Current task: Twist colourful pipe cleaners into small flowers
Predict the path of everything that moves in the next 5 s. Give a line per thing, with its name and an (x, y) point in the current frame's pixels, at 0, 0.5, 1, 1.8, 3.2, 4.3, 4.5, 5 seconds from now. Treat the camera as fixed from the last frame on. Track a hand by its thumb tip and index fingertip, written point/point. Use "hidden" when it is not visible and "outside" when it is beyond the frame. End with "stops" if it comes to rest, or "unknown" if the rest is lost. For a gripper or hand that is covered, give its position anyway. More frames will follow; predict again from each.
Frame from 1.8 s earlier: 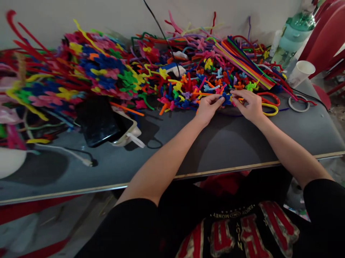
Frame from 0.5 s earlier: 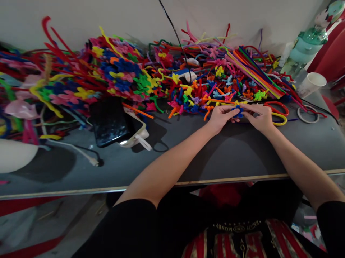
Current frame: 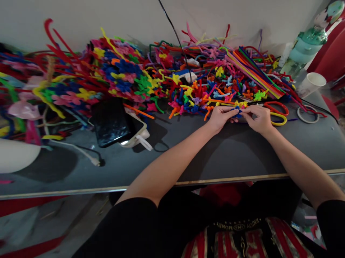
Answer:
left hand: (241, 110)/(239, 111) (240, 108)/(238, 108) (238, 109)/(235, 108) (234, 106)/(233, 111) (240, 111)/(236, 116) (239, 108)/(234, 114) (239, 112)/(232, 118) (241, 117)/(237, 119)
right hand: (240, 112)/(239, 113) (242, 110)/(239, 111) (239, 116)/(242, 99) (241, 110)/(238, 107) (240, 111)/(240, 110) (243, 111)/(242, 112) (244, 112)/(240, 108) (240, 116)/(238, 116)

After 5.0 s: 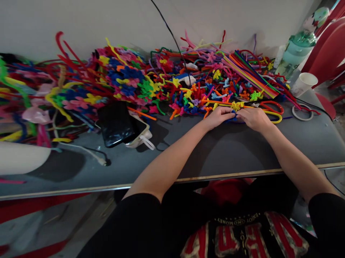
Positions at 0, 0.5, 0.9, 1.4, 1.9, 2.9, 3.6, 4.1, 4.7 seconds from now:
blue pipe cleaner flower: (234, 115) (237, 107) (235, 112) (233, 112) (232, 106) (232, 111) (233, 110) stops
left hand: (238, 116)/(234, 119) (235, 106)/(234, 106) (234, 110)/(233, 112) (234, 113)/(235, 113) (233, 109)/(232, 106) (231, 110)/(230, 109) (233, 109)/(233, 107) stops
right hand: (237, 115)/(235, 116) (241, 107)/(240, 107) (235, 114)/(236, 111) (236, 114)/(238, 117) (236, 109)/(236, 107) (232, 118)/(231, 107) (235, 110)/(235, 112) (233, 114)/(234, 112) (236, 109)/(234, 111)

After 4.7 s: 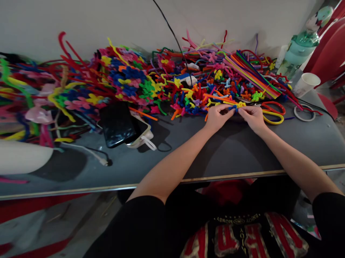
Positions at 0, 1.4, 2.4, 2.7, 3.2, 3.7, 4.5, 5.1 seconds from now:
blue pipe cleaner flower: (236, 110) (234, 117) (237, 112) (237, 115) (236, 113) (236, 113) (241, 116) (238, 110)
left hand: (234, 110)/(234, 107) (239, 117)/(232, 119) (238, 112)/(235, 111) (241, 117)/(237, 115) (238, 115)/(236, 111) (236, 113)/(238, 111) (241, 116)/(239, 114) (238, 111)/(236, 111)
right hand: (237, 109)/(235, 111) (235, 114)/(235, 115) (237, 114)/(239, 116) (237, 118)/(238, 115) (236, 117)/(237, 112) (237, 111)/(237, 107) (241, 105)/(239, 101) (241, 107)/(238, 110)

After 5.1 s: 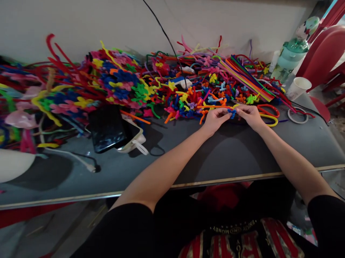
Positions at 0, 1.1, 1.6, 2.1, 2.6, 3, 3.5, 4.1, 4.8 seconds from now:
left hand: (233, 114)/(231, 115) (232, 116)/(230, 113) (233, 112)/(231, 112) (236, 115)/(234, 115) (233, 117)/(234, 116) (234, 118)/(233, 116) (232, 113)/(231, 106) (233, 112)/(234, 111) (232, 112)/(231, 112)
right hand: (235, 110)/(233, 113) (232, 119)/(232, 116) (230, 116)/(232, 116) (233, 116)/(233, 115) (233, 118)/(234, 116) (231, 119)/(234, 117) (229, 116)/(233, 112) (235, 112)/(234, 111) (231, 115)/(230, 112)

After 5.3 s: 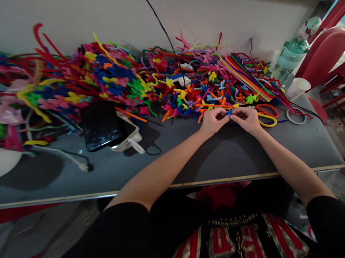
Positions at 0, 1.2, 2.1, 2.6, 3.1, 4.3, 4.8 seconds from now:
blue pipe cleaner flower: (229, 113) (232, 112) (232, 107) (233, 108) (234, 106) (231, 114) (230, 112)
left hand: (232, 115)/(227, 117) (236, 119)/(232, 109) unknown
right hand: (228, 117)/(230, 115) (231, 114)/(229, 113) (233, 111)/(233, 114) (233, 111)/(232, 112) (234, 111)/(233, 112) (233, 115)/(228, 113) (229, 113)/(227, 110)

